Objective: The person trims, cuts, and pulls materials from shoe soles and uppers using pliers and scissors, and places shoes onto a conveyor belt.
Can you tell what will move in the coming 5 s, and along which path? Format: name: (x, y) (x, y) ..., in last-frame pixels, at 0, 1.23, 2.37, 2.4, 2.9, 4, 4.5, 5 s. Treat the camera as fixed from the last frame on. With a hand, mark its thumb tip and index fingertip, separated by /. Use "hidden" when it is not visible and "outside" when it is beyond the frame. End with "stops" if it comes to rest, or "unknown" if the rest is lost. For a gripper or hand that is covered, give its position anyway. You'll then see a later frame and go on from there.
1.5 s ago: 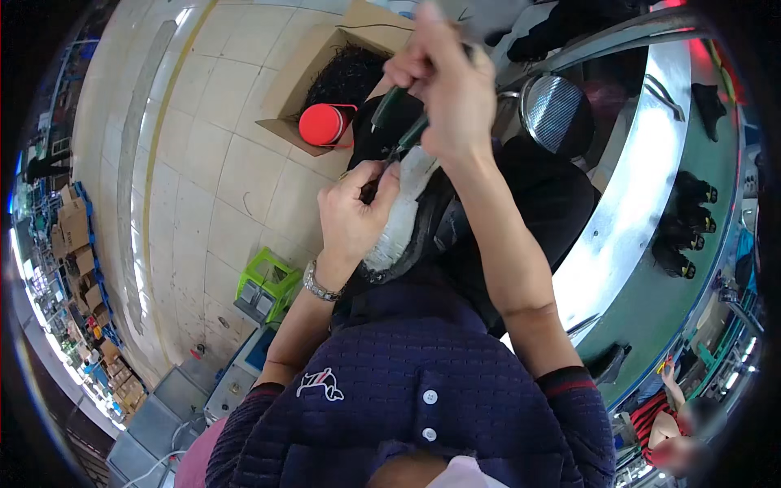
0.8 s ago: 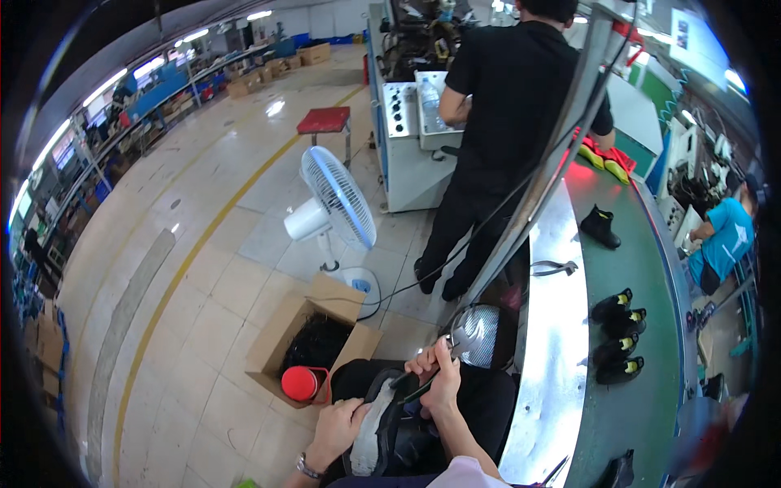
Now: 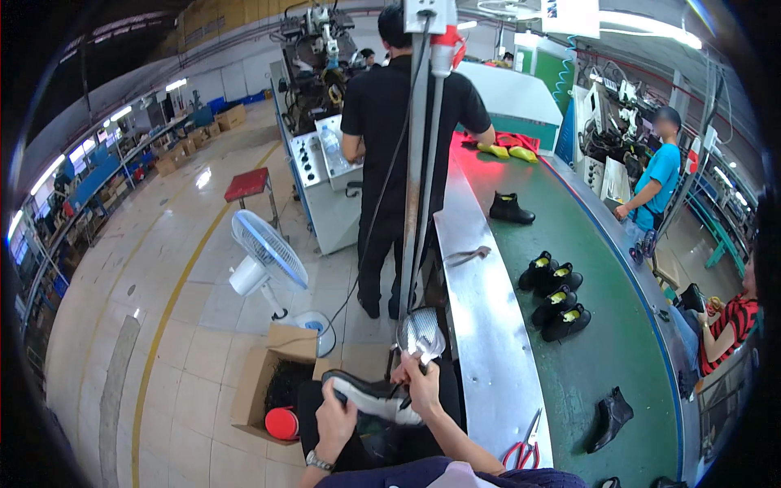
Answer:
black ankle boot with white insole: (370, 400) (351, 340) (354, 355) (353, 355) (348, 347) (368, 354) (367, 352) (358, 354)
green-handled lasting pliers: (415, 364) (462, 358) (370, 307) (361, 308) (343, 309) (479, 377) (503, 394) (503, 394)
left hand: (351, 400)/(330, 379) (343, 352)/(342, 352) (354, 379)/(340, 346) (357, 381)/(344, 348) (358, 372)/(340, 341) (355, 353)/(355, 350) (350, 350)/(356, 339) (349, 341)/(351, 337)
right hand: (405, 353)/(405, 371) (482, 351)/(460, 361) (389, 305)/(376, 321) (383, 305)/(371, 321) (386, 297)/(375, 314) (484, 382)/(494, 371) (428, 360)/(432, 345) (359, 346)/(361, 340)

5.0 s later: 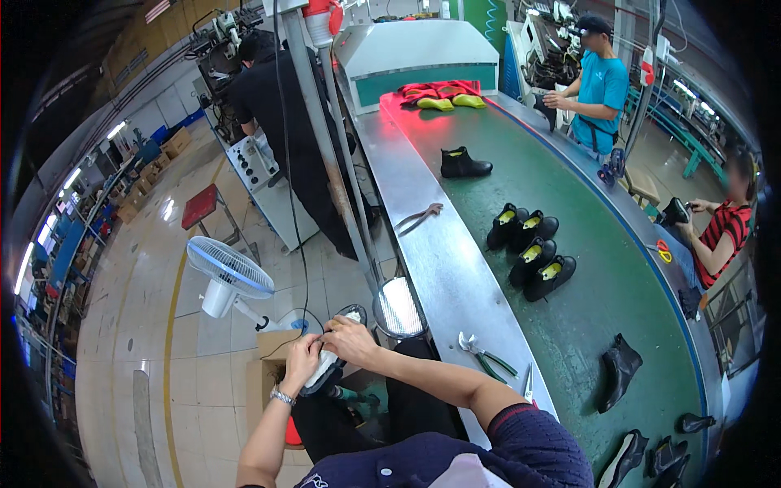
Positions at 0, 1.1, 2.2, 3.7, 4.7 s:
black ankle boot with white insole: (330, 354) (351, 365) (366, 363) (359, 383) (359, 383)
left hand: (318, 342)/(319, 338) (343, 352)/(341, 348) (353, 358)/(343, 362) (299, 372)/(320, 377) (330, 367)/(327, 373)
right hand: (327, 346)/(327, 340) (356, 355)/(352, 344) (361, 332)/(371, 331) (350, 378)/(342, 373) (375, 365)/(373, 359)

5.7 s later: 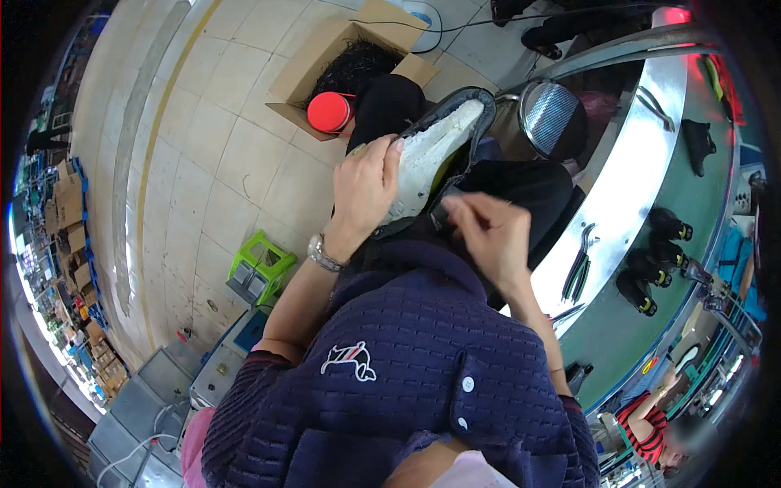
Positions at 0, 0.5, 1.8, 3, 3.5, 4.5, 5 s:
black ankle boot with white insole: (425, 165) (403, 189) (451, 160) (443, 174) (500, 159) (406, 130) (382, 134)
left hand: (404, 145)/(393, 139) (390, 145)/(398, 134) (427, 185)/(425, 164) (462, 176)/(442, 130) (455, 222)/(469, 139) (406, 194)/(382, 94) (393, 195)/(354, 80)
right hand: (451, 205)/(450, 203) (431, 149)/(407, 143) (574, 274)/(601, 268) (511, 169)/(523, 143) (501, 204)/(520, 163) (403, 199)/(439, 125) (392, 192)/(411, 127)

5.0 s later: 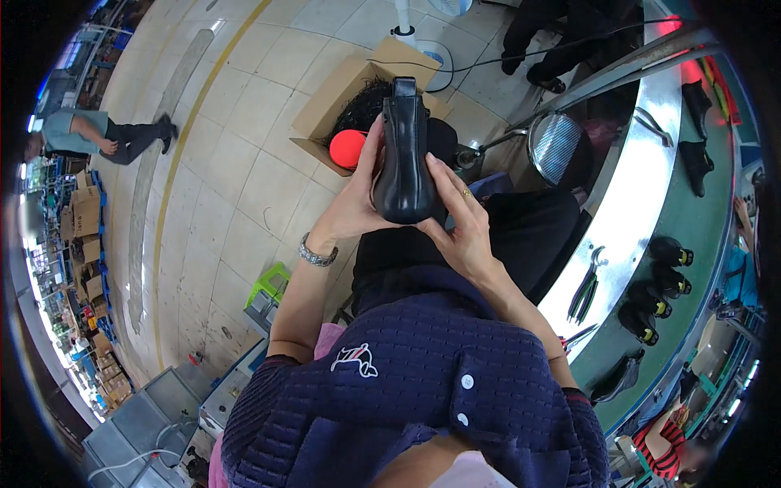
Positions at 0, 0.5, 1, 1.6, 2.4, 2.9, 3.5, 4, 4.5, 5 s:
black ankle boot with white insole: (404, 165) (420, 183) (412, 204) (487, 207) (484, 160) (509, 186) (512, 193) (486, 196) (468, 207) (449, 222)
green-handled lasting pliers: (587, 284) (587, 284) (587, 284) (625, 260) (541, 138) (575, 142) (545, 64) (547, 112) (534, 110) (512, 147)
left hand: (414, 220)/(379, 117) (438, 196)/(405, 111) (410, 168)/(422, 175) (483, 165)/(489, 174) (499, 172)/(480, 140) (497, 167)/(489, 134) (512, 168)/(488, 126) (496, 165)/(491, 120) (486, 178)/(488, 135) (466, 183)/(464, 144)
right hand: (413, 217)/(430, 157) (446, 183)/(469, 129) (571, 231)/(590, 222) (641, 259)/(635, 243) (533, 124)/(522, 130) (574, 125)/(555, 142) (520, 62)/(516, 70) (507, 98)/(511, 96) (492, 102)/(495, 105) (465, 128)/(475, 125)

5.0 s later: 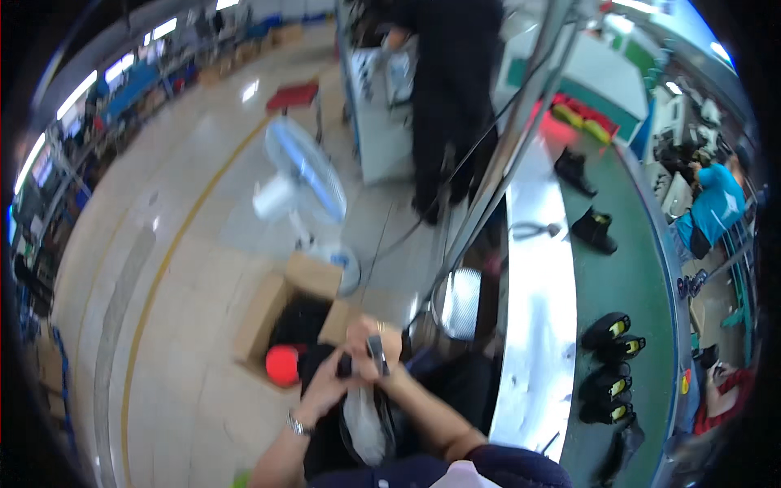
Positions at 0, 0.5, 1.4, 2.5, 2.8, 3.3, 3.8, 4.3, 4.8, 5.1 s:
black ankle boot with white insole: (365, 415) (352, 404) (346, 398) (346, 384) (342, 382) (338, 383) (337, 384) (342, 388) (369, 370) (361, 375)
green-handled lasting pliers: (376, 351) (348, 324) (343, 274) (341, 295) (347, 277) (332, 290) (308, 297) (388, 279) (454, 340) (486, 369)
left hand: (368, 380)/(359, 348) (368, 369)/(362, 338) (367, 367)/(362, 334) (346, 378)/(326, 367) (341, 372)/(325, 362) (340, 374)/(323, 362) (345, 376)/(325, 364) (342, 360)/(336, 359) (371, 350)/(362, 350) (357, 346)/(348, 345)
right hand: (341, 345)/(349, 339) (350, 312)/(356, 324) (325, 277)/(333, 278) (337, 296)/(349, 305) (349, 257)/(358, 279) (336, 270)/(342, 286) (310, 283)/(321, 292) (384, 259)/(374, 267) (458, 298)/(460, 273) (427, 308)/(423, 289)

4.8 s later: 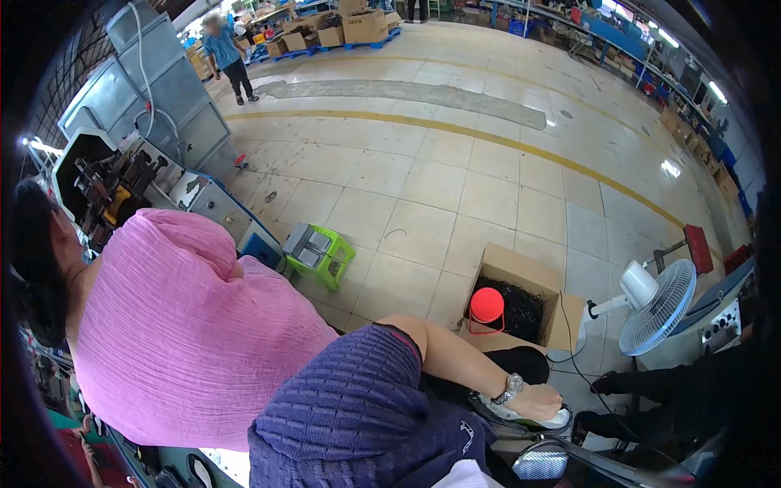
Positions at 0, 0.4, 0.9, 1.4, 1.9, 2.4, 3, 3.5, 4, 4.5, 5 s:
black ankle boot with white insole: (522, 415) (522, 411) (509, 407) (500, 432) (525, 405) (541, 406) (538, 410) (548, 404) (534, 400) (536, 404) (521, 394)
left hand: (542, 417)/(541, 408) (552, 408)/(550, 399) (538, 392)/(539, 385) (550, 420)/(552, 414) (556, 403)/(573, 392) (562, 400)/(560, 398) (558, 404)/(558, 401) (568, 398)/(570, 392) (553, 407)/(563, 406) (563, 402)/(561, 398) (559, 388)/(555, 384)
right hand: (544, 463)/(565, 462) (540, 438)/(557, 433) (530, 467)/(546, 469) (545, 432)/(553, 424) (564, 415)/(562, 405) (568, 414)/(570, 408) (565, 424)/(567, 423) (573, 412)/(581, 408) (569, 417)/(566, 411) (569, 410)/(575, 407) (572, 395)/(577, 396)

